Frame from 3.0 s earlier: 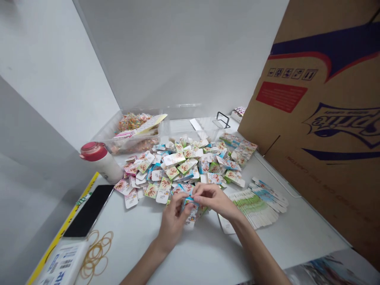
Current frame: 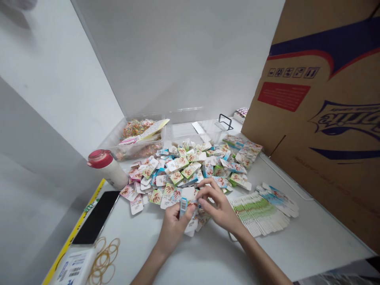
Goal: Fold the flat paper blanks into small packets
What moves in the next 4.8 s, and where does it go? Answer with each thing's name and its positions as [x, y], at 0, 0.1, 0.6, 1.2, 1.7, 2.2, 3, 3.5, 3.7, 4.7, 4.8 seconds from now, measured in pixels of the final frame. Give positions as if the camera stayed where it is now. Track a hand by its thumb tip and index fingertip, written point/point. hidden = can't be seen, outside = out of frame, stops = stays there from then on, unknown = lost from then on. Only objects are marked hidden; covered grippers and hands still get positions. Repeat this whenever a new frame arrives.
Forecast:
blue and white paper packet: [188, 208] [190, 208] [198, 210] [197, 214] [196, 214] [193, 195] [196, 198] stops
blue and white paper packet: hidden hidden hidden hidden hidden hidden [261, 185] [209, 198] [192, 199] [187, 210] [188, 211]
left hand: [193, 206]/[194, 209] [195, 207]/[194, 200] [200, 214]/[196, 198] [196, 213]/[194, 202] [193, 211]/[193, 203] [184, 206]/[179, 190] [186, 205]/[188, 194] [199, 218]/[181, 192] [193, 217]/[180, 194] [192, 205]/[191, 192] [192, 204]/[191, 195]
right hand: [200, 200]/[198, 200] [202, 196]/[200, 200] [202, 206]/[198, 189] [200, 203]/[199, 200] [202, 205]/[202, 208] [202, 188]/[197, 182] [267, 191]/[262, 180] [210, 200]/[205, 198] [193, 223]/[188, 216] [198, 205]/[192, 201] [200, 201]/[195, 203]

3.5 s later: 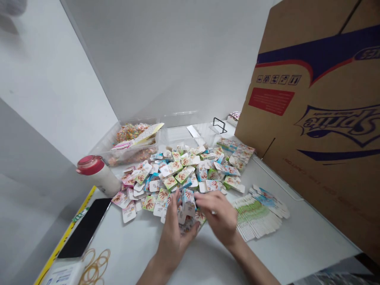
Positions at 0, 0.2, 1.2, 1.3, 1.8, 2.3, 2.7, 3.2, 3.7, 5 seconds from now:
blue and white paper packet: [199, 203] [183, 205] [180, 216] [181, 217] [188, 213] [189, 219] [188, 218] [181, 207] [178, 194] [178, 194]
left hand: [192, 223]/[173, 198] [186, 223]/[173, 199] [184, 211]/[184, 197] [185, 209]/[184, 200] [192, 223]/[184, 203] [191, 221]/[189, 214] [189, 219]/[186, 206] [180, 211]/[172, 196] [175, 206]/[170, 192] [185, 231]/[187, 199]
right hand: [202, 205]/[197, 203] [185, 229]/[178, 222] [190, 210]/[184, 206] [193, 205]/[188, 208] [194, 215]/[190, 200] [192, 207]/[192, 209] [191, 211]/[193, 211] [191, 202]/[185, 195] [256, 185]/[256, 172] [192, 218]/[188, 216]

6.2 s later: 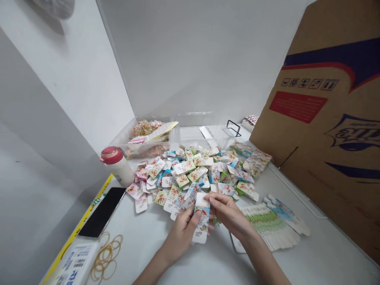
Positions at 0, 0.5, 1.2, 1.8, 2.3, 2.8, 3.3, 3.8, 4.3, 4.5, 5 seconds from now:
blue and white paper packet: [201, 218] [205, 224] [205, 223] [205, 226] [201, 221] [198, 221] [206, 208] [203, 203] [206, 200] stops
blue and white paper packet: hidden hidden hidden hidden hidden hidden hidden hidden [267, 198] [271, 195] [201, 216]
left hand: [202, 212]/[208, 212] [204, 218]/[203, 210] [199, 217]/[198, 206] [202, 214]/[200, 207] [199, 213]/[195, 204] [199, 217]/[199, 204] [197, 219]/[194, 199] [201, 214]/[205, 205] [199, 214]/[203, 203] [204, 221]/[205, 202] [199, 226]/[193, 198]
right hand: [209, 200]/[204, 200] [210, 207]/[206, 205] [206, 212]/[207, 214] [204, 208]/[207, 211] [206, 209]/[201, 209] [209, 213]/[205, 211] [212, 197]/[206, 190] [241, 184]/[236, 175] [272, 195]/[270, 190] [261, 185]/[263, 176] [204, 217]/[196, 206]

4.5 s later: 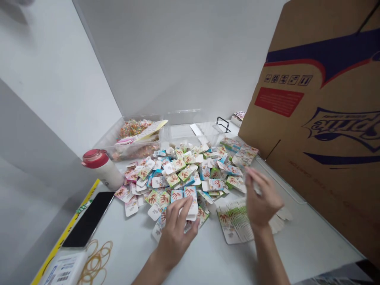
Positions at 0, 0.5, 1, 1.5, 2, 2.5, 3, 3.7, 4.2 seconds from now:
blue and white paper packet: [256, 186] [190, 213] [184, 216] [186, 211] [188, 210] [194, 213] [192, 220] [192, 223] [192, 223]
left hand: [194, 217]/[194, 199] [189, 223]/[183, 196] [171, 211]/[188, 197] [191, 215]/[190, 195] [193, 215]/[194, 216] [195, 218]/[191, 202] [192, 217]/[192, 210] [191, 214]/[190, 204] [191, 214]/[190, 207]
right hand: [247, 178]/[248, 169] [194, 214]/[184, 204] [192, 211]/[187, 198] [192, 210]/[187, 198] [196, 206]/[199, 208] [197, 208]/[194, 193] [199, 204]/[200, 210] [198, 209]/[196, 208] [196, 209]/[198, 209]

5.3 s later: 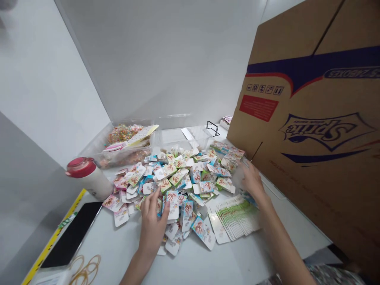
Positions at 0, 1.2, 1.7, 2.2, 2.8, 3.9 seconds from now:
clear plastic bag of paper blanks: [229, 154] [227, 150] [230, 152] [233, 152] [237, 154] [238, 155]
left hand: [165, 203]/[160, 188] [166, 203]/[165, 193] [166, 203]/[165, 192] [166, 204]/[166, 192] stops
right hand: [246, 181]/[237, 163] [234, 159]/[231, 160] [247, 144]/[241, 145] [249, 147]/[244, 145] [249, 148]/[246, 147] [229, 146]/[229, 142]

